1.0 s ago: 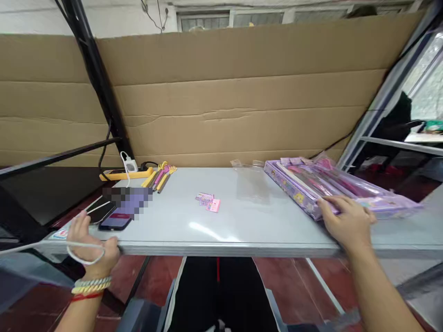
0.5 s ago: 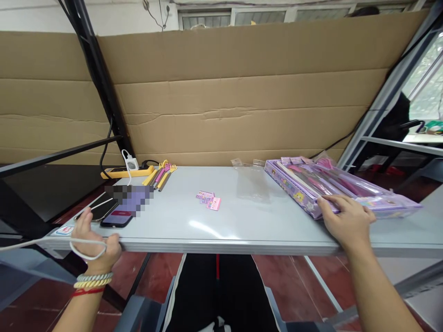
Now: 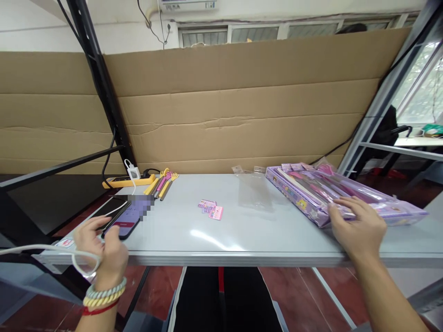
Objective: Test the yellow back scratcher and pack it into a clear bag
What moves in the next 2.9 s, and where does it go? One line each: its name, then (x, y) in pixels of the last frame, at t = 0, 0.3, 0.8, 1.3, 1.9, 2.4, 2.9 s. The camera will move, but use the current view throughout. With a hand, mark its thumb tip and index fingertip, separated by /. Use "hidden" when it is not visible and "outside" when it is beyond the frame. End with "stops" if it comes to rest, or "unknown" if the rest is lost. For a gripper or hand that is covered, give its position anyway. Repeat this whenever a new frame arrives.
yellow telescopic back scratcher: (168, 186) (168, 186) (168, 186) (168, 186) (168, 186) (171, 178) (212, 173)
left hand: (121, 217)/(118, 214) (192, 152)/(192, 151) (200, 173)/(202, 185) (197, 185)/(201, 181) (192, 181)/(191, 180) (173, 187)/(168, 184) (202, 182)/(202, 182)
right hand: (332, 204)/(332, 204) (265, 161)/(263, 160) (231, 194)/(235, 184) (257, 184)/(253, 183) (246, 180)/(244, 183) (238, 186)/(236, 187) (224, 181)/(223, 186)

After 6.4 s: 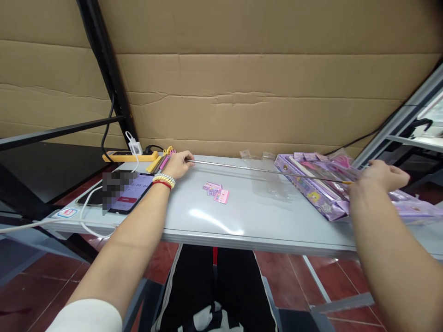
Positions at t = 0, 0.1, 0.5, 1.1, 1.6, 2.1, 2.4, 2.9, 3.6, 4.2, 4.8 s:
yellow telescopic back scratcher: (270, 172) (271, 173) (272, 164) (246, 161) (241, 164) (246, 163) (259, 164) (261, 165) (269, 158) (263, 159) (262, 160)
yellow handle sleeve: (169, 167) (169, 167) (169, 167) (169, 167) (169, 167) (169, 167) (180, 164) (197, 160) (218, 167) (222, 169) (228, 168)
left hand: (194, 164)/(194, 162) (192, 164)/(192, 162) (189, 161)/(187, 158) (226, 166)/(228, 165) (230, 168)/(233, 165) (222, 164)/(220, 165) (176, 164)/(170, 160) (191, 167)/(190, 162) (218, 170)/(219, 170) (220, 172)/(224, 173) (230, 170)/(226, 176)
right hand: (370, 167)/(391, 169) (370, 169)/(394, 170) (365, 166)/(381, 163) (280, 143)/(275, 156) (248, 159)/(260, 150) (255, 157)/(261, 154) (263, 156)/(271, 156) (263, 154)/(268, 148) (253, 160)/(257, 159) stops

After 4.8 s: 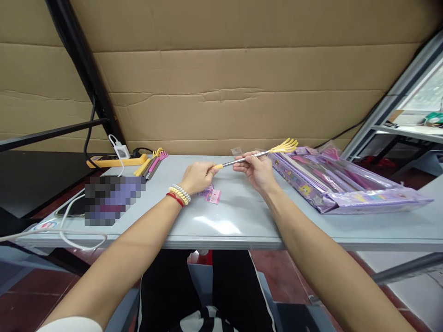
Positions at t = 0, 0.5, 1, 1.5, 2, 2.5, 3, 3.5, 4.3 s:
yellow telescopic back scratcher: (251, 157) (249, 166) (246, 173) (247, 168) (250, 171) (248, 175) (243, 167) (222, 165) (211, 163)
yellow handle sleeve: (217, 168) (226, 172) (239, 176) (236, 173) (239, 176) (243, 178) (233, 169) (213, 163) (179, 154)
left hand: (219, 169)/(217, 175) (227, 173)/(224, 178) (240, 177)/(232, 189) (238, 174)/(233, 184) (239, 177)/(232, 187) (244, 179)/(236, 193) (234, 171)/(226, 178) (218, 169)/(216, 166) (209, 161)/(210, 163)
right hand: (243, 156)/(246, 157) (286, 145)/(281, 159) (270, 151)/(270, 166) (280, 143)/(268, 157) (295, 144)/(277, 162) (294, 146)/(272, 167) (280, 142)/(264, 159) (235, 158)/(237, 162) (228, 169)/(229, 170)

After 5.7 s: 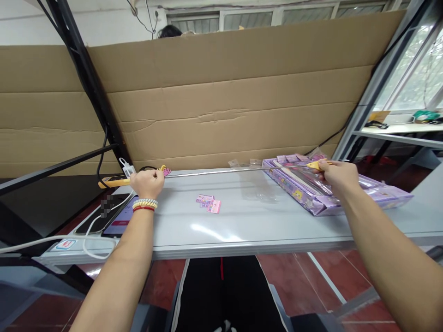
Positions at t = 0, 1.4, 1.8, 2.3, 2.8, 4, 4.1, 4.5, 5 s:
yellow telescopic back scratcher: (221, 172) (211, 183) (215, 182) (222, 191) (233, 173) (230, 178) (230, 179) (239, 192) (231, 183)
yellow handle sleeve: (120, 183) (184, 183) (184, 184) (185, 186) (127, 182) (136, 181) (156, 180) (196, 196) (234, 209)
left hand: (157, 171)/(159, 179) (208, 183)/(207, 186) (211, 182)/(212, 179) (218, 190)/(215, 192) (167, 171)/(169, 172) (171, 171)/(172, 183) (185, 172)/(185, 184) (234, 191)/(230, 199) (237, 197)/(237, 197)
right hand: (315, 163)/(316, 164) (227, 179)/(219, 176) (243, 172)/(233, 171) (249, 175)/(252, 194) (373, 159)/(382, 175) (365, 158)/(370, 175) unknown

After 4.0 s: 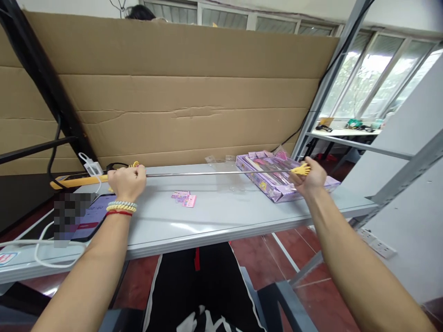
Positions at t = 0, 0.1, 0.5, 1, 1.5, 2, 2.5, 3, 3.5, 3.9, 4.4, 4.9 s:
yellow telescopic back scratcher: (204, 173) (205, 174) (212, 186) (205, 177) (199, 202) (203, 200) (201, 189) (207, 173) (191, 175) (200, 178) (211, 185) (200, 210)
yellow handle sleeve: (101, 179) (125, 177) (170, 192) (207, 202) (216, 213) (219, 204) (289, 188) (292, 168) (283, 170) (288, 173) (299, 176) (220, 205)
left hand: (144, 167)/(145, 180) (159, 169)/(159, 181) (208, 185)/(204, 193) (210, 191)/(210, 190) (174, 188)/(173, 187) (182, 192)/(178, 190) (81, 184)/(79, 185) (93, 174)/(88, 170) (75, 179)/(83, 180) (80, 184)/(83, 179) (86, 180)/(87, 181) (169, 190)/(184, 201)

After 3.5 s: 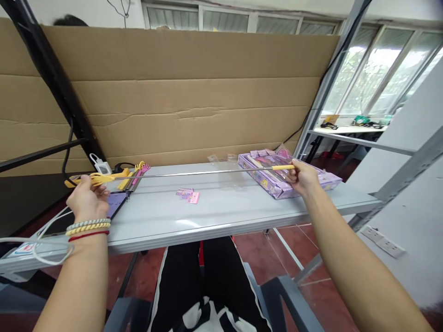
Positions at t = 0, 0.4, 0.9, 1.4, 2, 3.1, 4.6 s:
yellow telescopic back scratcher: (194, 172) (202, 175) (213, 182) (203, 205) (185, 152) (199, 171) (233, 162)
yellow handle sleeve: (283, 167) (288, 170) (299, 173) (221, 201) (193, 165) (200, 191) (238, 168)
left hand: (88, 177)/(95, 178) (92, 182)/(95, 177) (98, 178)/(99, 179) (173, 186)/(188, 196) (192, 147)/(194, 153) (203, 168)/(203, 177) (188, 176)/(192, 174)
right hand: (290, 158)/(291, 165) (292, 162)/(291, 165) (304, 163)/(302, 163) (227, 185)/(229, 202) (189, 171)/(195, 175) (196, 184)/(199, 181) (229, 175)/(235, 176)

